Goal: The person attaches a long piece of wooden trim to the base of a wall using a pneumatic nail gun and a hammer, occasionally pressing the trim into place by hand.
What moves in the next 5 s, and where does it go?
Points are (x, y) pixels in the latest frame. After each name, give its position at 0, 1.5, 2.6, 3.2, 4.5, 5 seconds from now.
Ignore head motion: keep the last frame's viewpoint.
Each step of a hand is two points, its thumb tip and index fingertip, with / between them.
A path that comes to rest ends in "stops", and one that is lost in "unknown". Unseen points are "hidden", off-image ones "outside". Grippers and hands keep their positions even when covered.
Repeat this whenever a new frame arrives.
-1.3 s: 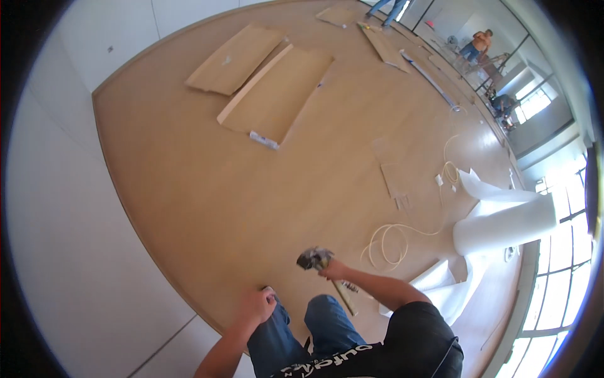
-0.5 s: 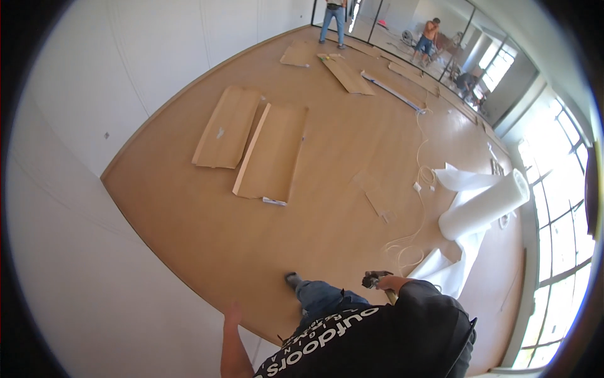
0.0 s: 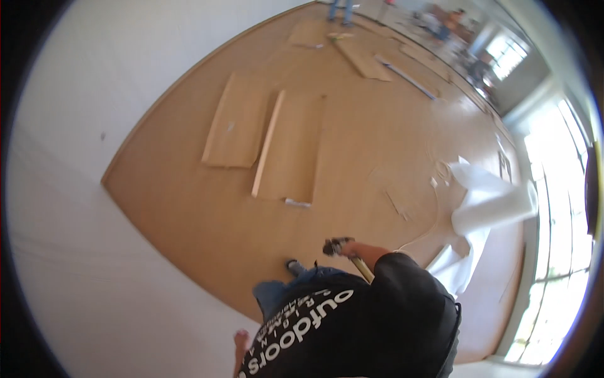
silver pneumatic nail gun: (335, 247) (160, 112) (122, 64) (116, 71) (110, 72) (108, 70)
claw hammer with yellow handle: (361, 266) (170, 118) (126, 58) (119, 68) (116, 68) (113, 67)
left hand: (249, 329)/(248, 330) (111, 190)/(111, 192) (134, 99)/(136, 109) (118, 57)/(122, 58) (100, 100)/(97, 104) (98, 98)/(97, 98)
right hand: (341, 257)/(343, 254) (161, 118)/(167, 117) (127, 63)/(128, 64) (122, 68)/(123, 67) (118, 70)/(117, 71) (115, 69)/(113, 70)

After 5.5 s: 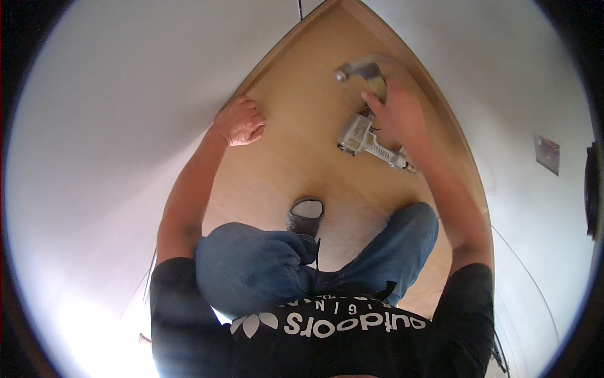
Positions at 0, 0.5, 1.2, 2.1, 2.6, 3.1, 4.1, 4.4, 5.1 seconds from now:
silver pneumatic nail gun: (368, 142) (368, 142) (368, 142) (370, 128) (354, 107) (297, 96) (301, 94) (302, 92) (307, 113)
claw hammer with yellow handle: (376, 83) (351, 47) (349, 44) (308, 176) stops
right hand: (371, 97)/(384, 83) (356, 51)/(365, 49) (344, 55)/(354, 51) (363, 151)/(375, 125) (355, 127)/(367, 95) (312, 104)/(290, 91) (308, 103)/(291, 93) (311, 99)/(290, 92) (318, 105)/(314, 104)

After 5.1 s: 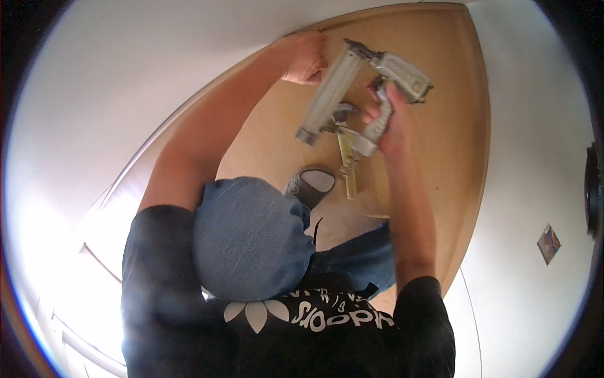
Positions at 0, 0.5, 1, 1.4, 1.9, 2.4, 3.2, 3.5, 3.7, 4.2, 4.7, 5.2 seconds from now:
silver pneumatic nail gun: (366, 85) (349, 78) (349, 78) (347, 79) (387, 125) (277, 143) (237, 134) (239, 136) (239, 136) (239, 136) (244, 134) (244, 113)
claw hammer with yellow handle: (346, 153) (346, 153) (346, 153) (346, 153) (346, 153) (346, 153) (346, 153) (346, 153) (347, 98) (234, 149) stops
left hand: (316, 72)/(309, 66) (312, 68)/(321, 54) (312, 86)/(320, 60) (315, 72)/(318, 57) (290, 36)/(285, 30) (174, 231)/(175, 221) (166, 98)/(180, 96) (161, 94)/(176, 93) (160, 95)/(174, 93) (169, 90)/(183, 92) (187, 71)/(204, 76) (186, 93)/(204, 94)
right hand: (389, 86)/(380, 82) (370, 74)/(358, 73) (370, 76)/(359, 75) (370, 72)/(355, 72) (439, 126)/(410, 109) (290, 163)/(279, 132) (255, 149)/(247, 124) (355, 82)/(371, 66) (367, 84)/(386, 75) (268, 139)/(264, 117) (266, 155)/(257, 130) (269, 133)/(252, 109)

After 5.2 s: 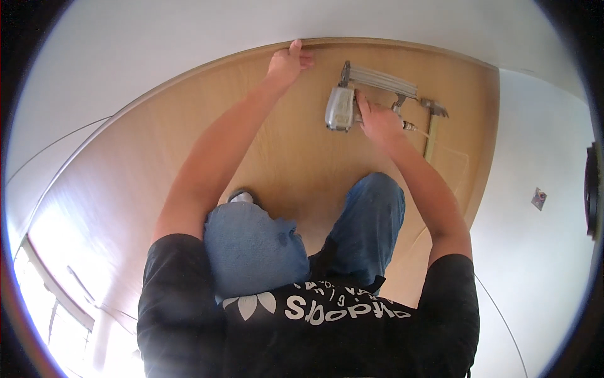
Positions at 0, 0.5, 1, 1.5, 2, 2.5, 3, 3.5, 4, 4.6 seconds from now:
silver pneumatic nail gun: (362, 94) (357, 82) (357, 82) (357, 92) (363, 92) (362, 85) (363, 91) (363, 90) (364, 90) (353, 83)
left hand: (299, 41)/(307, 55) (334, 37)/(335, 54) (331, 38)/(329, 53) (327, 29)/(335, 42) (319, 33)/(326, 47) (329, 38)/(320, 54) (334, 44)/(321, 55) (334, 42)/(323, 59) (330, 42)/(318, 58) (264, 69)/(253, 77)
right hand: (363, 124)/(360, 95) (359, 107)/(357, 80) (358, 107)/(360, 81) (356, 120)/(358, 88) (366, 99)/(359, 89) (369, 85)/(358, 83) (369, 89)/(359, 89) (369, 90)/(359, 89) (371, 89)/(360, 87) (365, 58)/(377, 69)

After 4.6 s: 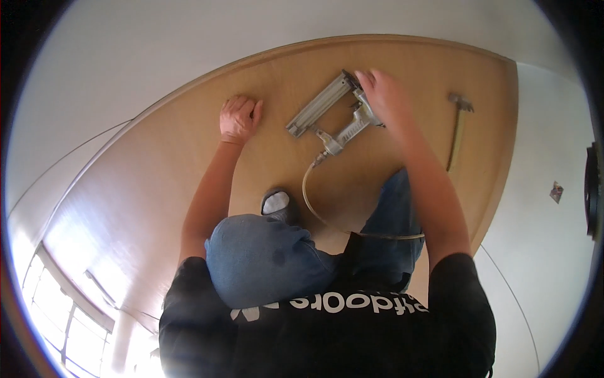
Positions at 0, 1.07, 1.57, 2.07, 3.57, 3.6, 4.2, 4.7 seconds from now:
silver pneumatic nail gun: (340, 112) (336, 123) (336, 123) (336, 123) (208, 160) (209, 161) (188, 183) (188, 183)
claw hammer with yellow handle: (458, 130) (451, 122) (467, 114) (377, 157) (233, 175) (234, 176) (127, 203) (120, 189)
left hand: (260, 95)/(251, 104) (253, 104)/(248, 109) (265, 88)/(258, 95) (259, 208)/(258, 203) (145, 122)/(158, 124) (146, 118)/(161, 121) (144, 111)/(162, 120) (167, 108)/(179, 116)
right hand: (356, 75)/(372, 83) (438, 105)/(443, 110) (452, 110)/(451, 110) (379, 124)/(375, 126) (229, 168)/(231, 161) (229, 169)/(231, 161) (122, 182)/(126, 177) (136, 160)/(139, 157)

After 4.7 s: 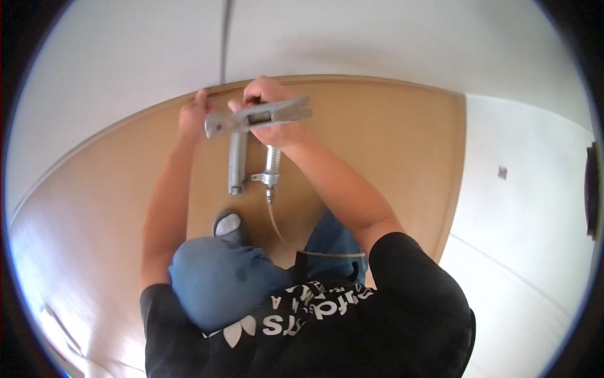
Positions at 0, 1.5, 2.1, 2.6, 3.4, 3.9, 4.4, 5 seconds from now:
silver pneumatic nail gun: (257, 159) (247, 128) (253, 115) (254, 114) (247, 127) (238, 126) stops
claw hammer with yellow handle: (257, 112) (366, 140) stops
left hand: (206, 93)/(210, 106) (205, 73)/(223, 81) (212, 74)/(230, 83) (213, 71)/(229, 82) (208, 77)/(215, 96) (218, 76)/(210, 93) (215, 74)/(210, 97) (216, 76)/(209, 90)
right hand: (232, 106)/(249, 102) (261, 156)/(260, 127) (260, 140)/(255, 112) (263, 139)/(259, 113) (259, 133)/(254, 125) (246, 130)/(239, 121) stops

